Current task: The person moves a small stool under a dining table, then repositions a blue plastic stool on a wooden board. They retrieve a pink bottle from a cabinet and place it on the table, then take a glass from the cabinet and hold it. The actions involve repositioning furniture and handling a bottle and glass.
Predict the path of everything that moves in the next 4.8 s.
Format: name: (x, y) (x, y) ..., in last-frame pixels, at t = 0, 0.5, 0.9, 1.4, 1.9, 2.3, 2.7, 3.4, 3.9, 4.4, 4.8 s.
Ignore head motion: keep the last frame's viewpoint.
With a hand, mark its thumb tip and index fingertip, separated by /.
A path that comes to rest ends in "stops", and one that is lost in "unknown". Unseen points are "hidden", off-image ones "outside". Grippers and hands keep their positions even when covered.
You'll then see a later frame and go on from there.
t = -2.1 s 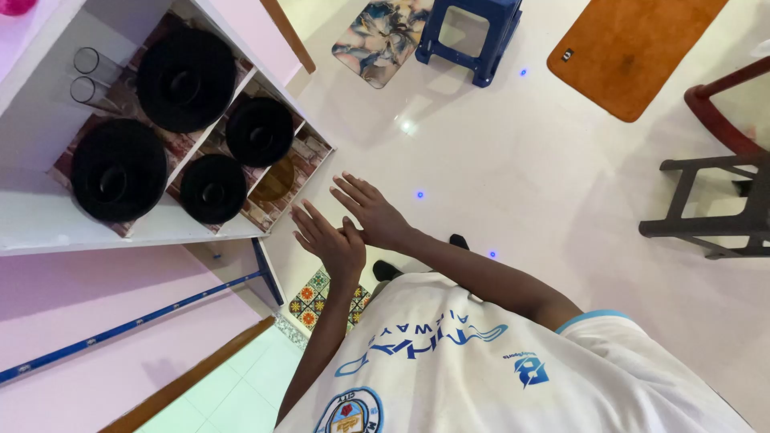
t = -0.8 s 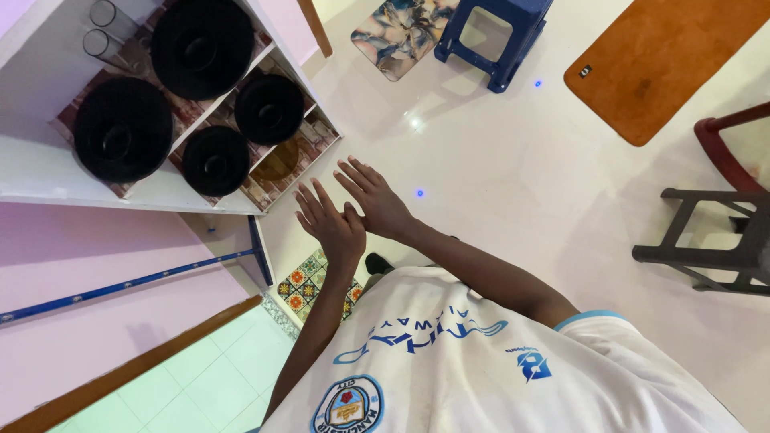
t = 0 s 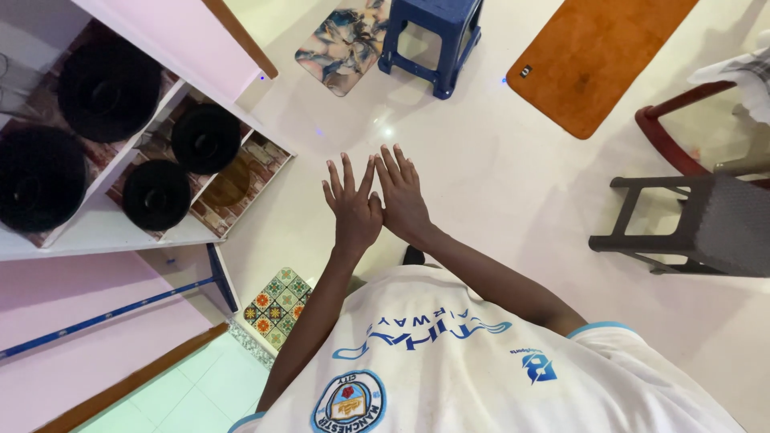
left hand: (373, 195)/(371, 158) (443, 182)/(449, 143) (509, 139)/(539, 103) (596, 80)/(634, 46) (720, 23)/outside outside outside outside outside outside outside
right hand: (376, 197)/(377, 156) (444, 182)/(454, 141) (498, 133)/(540, 107) (589, 75)/(642, 49) (710, 15)/outside outside outside outside outside outside outside

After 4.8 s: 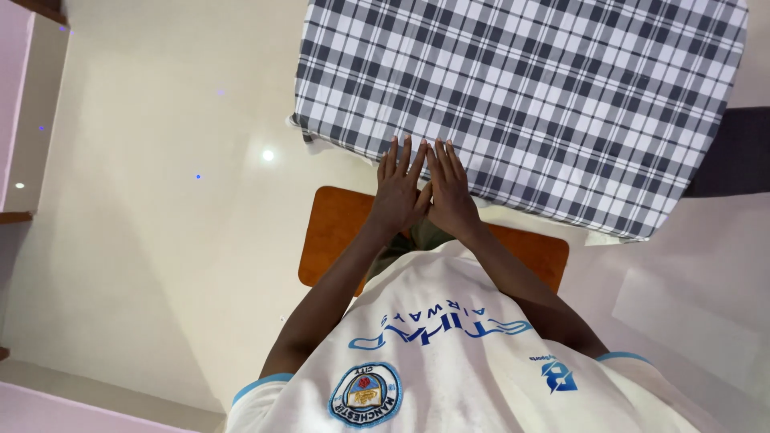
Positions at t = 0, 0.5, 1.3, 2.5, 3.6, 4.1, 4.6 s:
left hand: (432, 182)/(422, 143) (415, 143)/(408, 106) (380, 126)/(390, 97) (339, 83)/(338, 54) (336, 75)/(334, 47) (340, 90)/(339, 60) (358, 126)/(369, 101)
right hand: (427, 190)/(429, 146) (414, 146)/(437, 107) (385, 127)/(412, 106) (344, 87)/(367, 70) (337, 89)/(361, 71) (359, 96)/(381, 77) (388, 113)/(416, 105)

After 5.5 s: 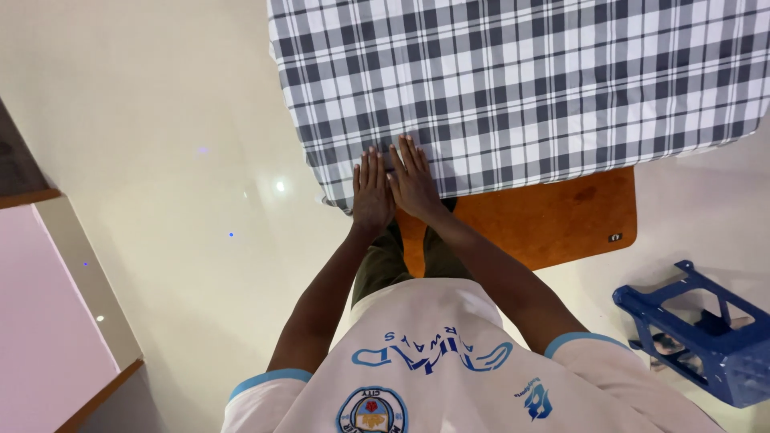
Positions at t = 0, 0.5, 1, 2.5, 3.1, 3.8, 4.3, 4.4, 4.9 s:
left hand: (390, 183)/(378, 155) (449, 159)/(432, 134) (499, 156)/(488, 129) (495, 146)/(479, 121) (556, 141)/(543, 114) (606, 147)/(601, 120) (607, 151)/(603, 114) (607, 157)/(588, 117) (579, 161)/(571, 126)
right hand: (387, 175)/(393, 145) (454, 158)/(456, 131) (504, 153)/(508, 125) (495, 146)/(490, 120) (554, 145)/(552, 120) (619, 135)/(620, 110) (609, 133)/(621, 105) (590, 137)/(596, 110) (603, 145)/(615, 115)

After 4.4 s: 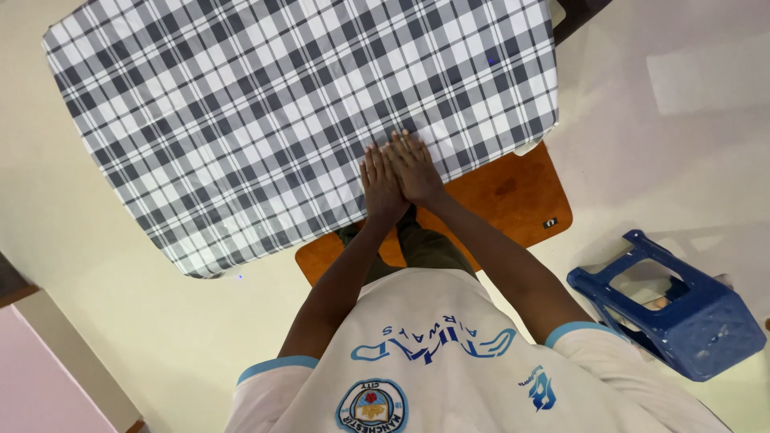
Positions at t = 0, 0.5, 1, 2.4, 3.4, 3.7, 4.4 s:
left hand: (413, 183)/(382, 151) (398, 188)/(378, 159) (413, 184)/(403, 142) (496, 118)/(480, 81) (481, 112)/(457, 81) (499, 112)/(484, 74) (449, 113)/(428, 85)
right hand: (392, 168)/(389, 142) (407, 172)/(408, 142) (405, 163)/(405, 134) (489, 107)/(482, 79) (467, 105)/(459, 73) (493, 99)/(490, 65) (442, 107)/(434, 62)

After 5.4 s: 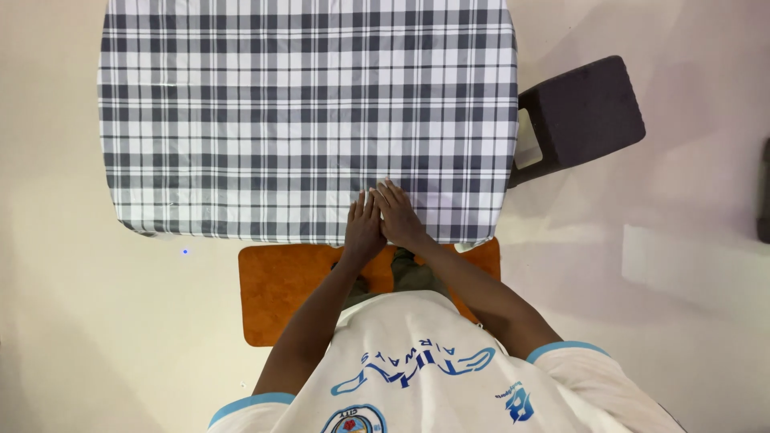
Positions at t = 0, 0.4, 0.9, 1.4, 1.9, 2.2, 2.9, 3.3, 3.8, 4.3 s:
left hand: (384, 222)/(377, 194) (348, 242)/(329, 206) (280, 266)/(250, 240) (225, 272)/(189, 247) (176, 255)/(147, 228) (146, 240)/(122, 210) (50, 199)/(40, 171) (23, 184)/(12, 154) (31, 118)/(31, 89) (53, 91)/(57, 65)
right hand: (381, 214)/(374, 188) (344, 236)/(334, 203) (279, 261)/(261, 231) (228, 266)/(200, 239) (182, 252)/(159, 221) (156, 239)/(138, 204) (68, 197)/(87, 170) (50, 184)/(77, 163) (45, 120)/(72, 105) (73, 95)/(92, 80)

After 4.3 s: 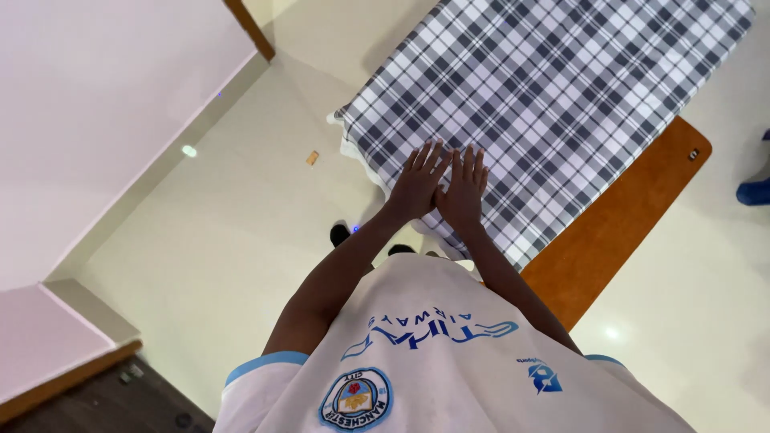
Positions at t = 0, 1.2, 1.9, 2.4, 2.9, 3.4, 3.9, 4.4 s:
left hand: (441, 186)/(450, 153) (400, 112)/(424, 80) (403, 101)/(429, 70) (373, 67)/(402, 41) (360, 66)/(391, 48) (406, 29)/(437, 22) (436, 7)/(469, 2) outside
right hand: (439, 186)/(458, 152) (402, 109)/(436, 91) (407, 102)/(441, 88) (378, 63)/(415, 61) (368, 63)/(404, 72) (411, 35)/(449, 46) (439, 13)/(477, 27) outside

